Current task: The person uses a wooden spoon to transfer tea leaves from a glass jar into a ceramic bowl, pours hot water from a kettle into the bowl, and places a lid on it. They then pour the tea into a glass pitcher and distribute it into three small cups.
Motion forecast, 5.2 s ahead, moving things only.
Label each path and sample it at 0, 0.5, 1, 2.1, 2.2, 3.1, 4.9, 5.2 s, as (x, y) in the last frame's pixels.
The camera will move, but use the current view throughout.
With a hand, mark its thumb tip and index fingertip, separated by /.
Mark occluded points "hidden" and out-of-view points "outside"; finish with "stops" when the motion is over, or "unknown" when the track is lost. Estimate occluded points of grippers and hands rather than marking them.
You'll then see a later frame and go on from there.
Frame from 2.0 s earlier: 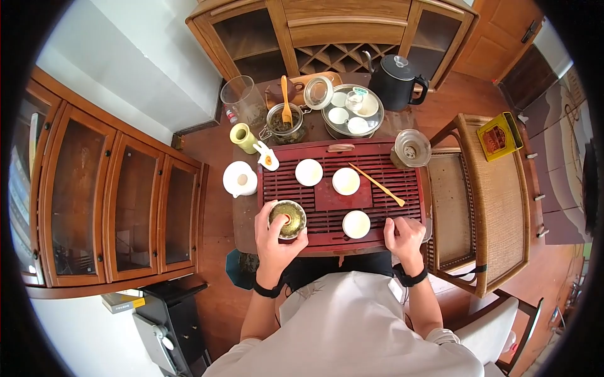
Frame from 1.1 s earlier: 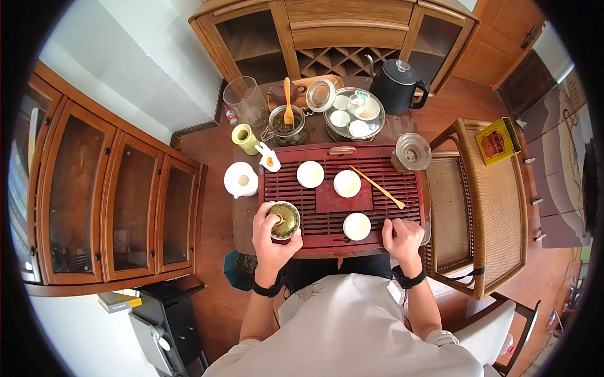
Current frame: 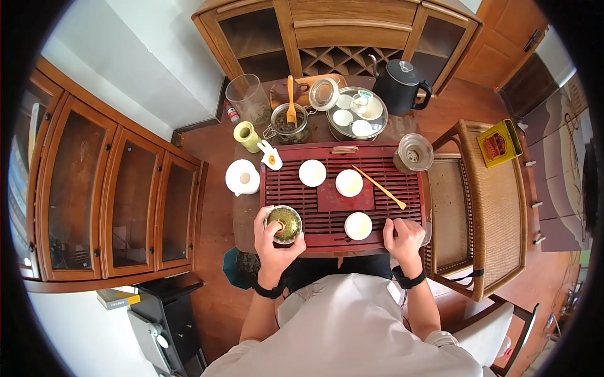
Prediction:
left hand: (298, 234)/(281, 223) (300, 233)/(284, 218) (303, 231)/(284, 218) (301, 235)/(283, 227) (298, 234)/(279, 225) (305, 233)/(288, 223) (297, 229)/(280, 214) (302, 229)/(289, 214)

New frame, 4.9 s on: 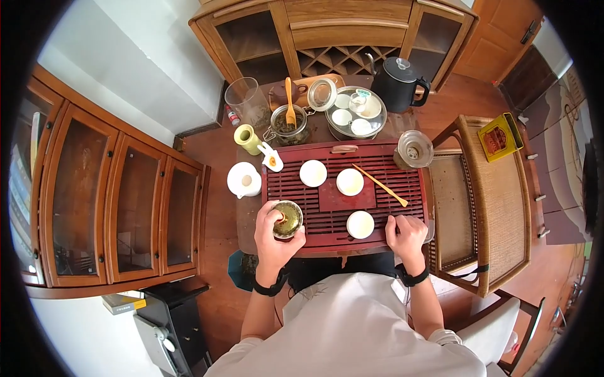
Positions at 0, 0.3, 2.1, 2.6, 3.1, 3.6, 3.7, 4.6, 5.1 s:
wooden tea spoon: (290, 103) (290, 103) (290, 103) (290, 103) (290, 103) (287, 113) (291, 117) stops
left hand: (300, 229)/(282, 215) (304, 229)/(291, 215) (302, 232)/(285, 219) (304, 231)/(276, 218) (306, 234)/(267, 218) stops
right hand: (392, 215)/(399, 230) (392, 215)/(399, 231) (392, 216)/(399, 230) (394, 216)/(399, 227) (294, 83)/(302, 59) (282, 107)/(286, 96) (293, 112)/(297, 106) (309, 121)/(314, 115) (307, 120)/(310, 116)

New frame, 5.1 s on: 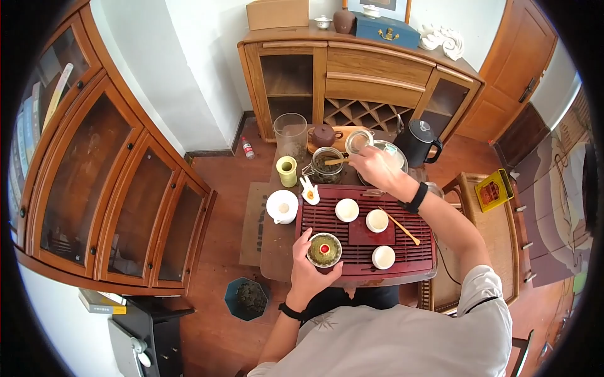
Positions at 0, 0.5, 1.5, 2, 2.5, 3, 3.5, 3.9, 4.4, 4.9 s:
wooden tea spoon: (341, 160) (352, 154) (342, 153) (341, 154) (338, 151) (338, 149) (339, 152) (340, 151) (344, 142) (295, 117)
right hand: (353, 163)/(356, 160) (363, 149)/(366, 151) (352, 154)/(353, 151) (346, 159)/(347, 153) (346, 154)/(346, 150) (347, 156)/(346, 149) (347, 154)/(346, 149) (348, 154)/(346, 149) (359, 134)/(359, 135) (301, 102)/(302, 101)

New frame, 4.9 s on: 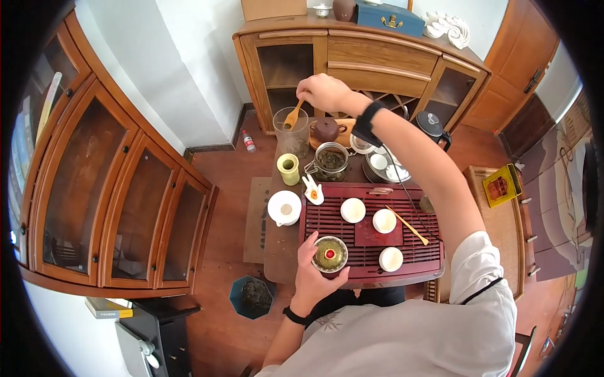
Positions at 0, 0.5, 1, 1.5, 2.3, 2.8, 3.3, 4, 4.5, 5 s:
wooden tea spoon: (295, 112) (286, 124) (289, 129) (287, 123) stops
hinged glass jar lid with wire clasp: (362, 141) (362, 141) (362, 141) (362, 141) (362, 141) (352, 145) (333, 158) (332, 161) stops
right hand: (301, 96)/(302, 95) (287, 117)/(284, 112) (286, 119)/(282, 113) (289, 111)/(283, 96) (383, 124)/(388, 132) (344, 133)/(353, 132) (315, 162)/(310, 145) (334, 176)/(313, 157) (306, 156)/(318, 157) (296, 151)/(313, 164)

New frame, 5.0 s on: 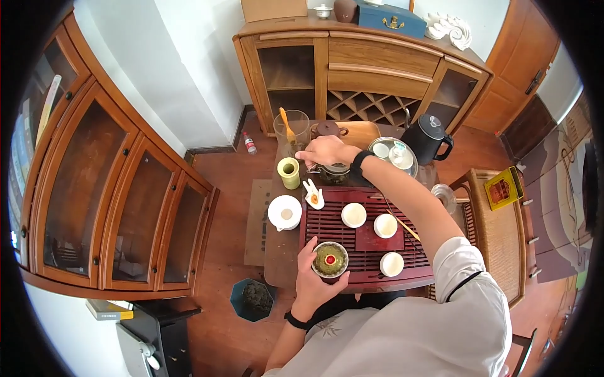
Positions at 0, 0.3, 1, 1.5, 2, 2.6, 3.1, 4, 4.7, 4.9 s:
right hand: (296, 155)/(314, 168) (298, 150)/(315, 164) (308, 166)/(314, 169) (302, 165)/(311, 169) (305, 161)/(308, 168) (312, 165)/(312, 170) (311, 163)/(318, 168) (316, 157)/(314, 166) stops

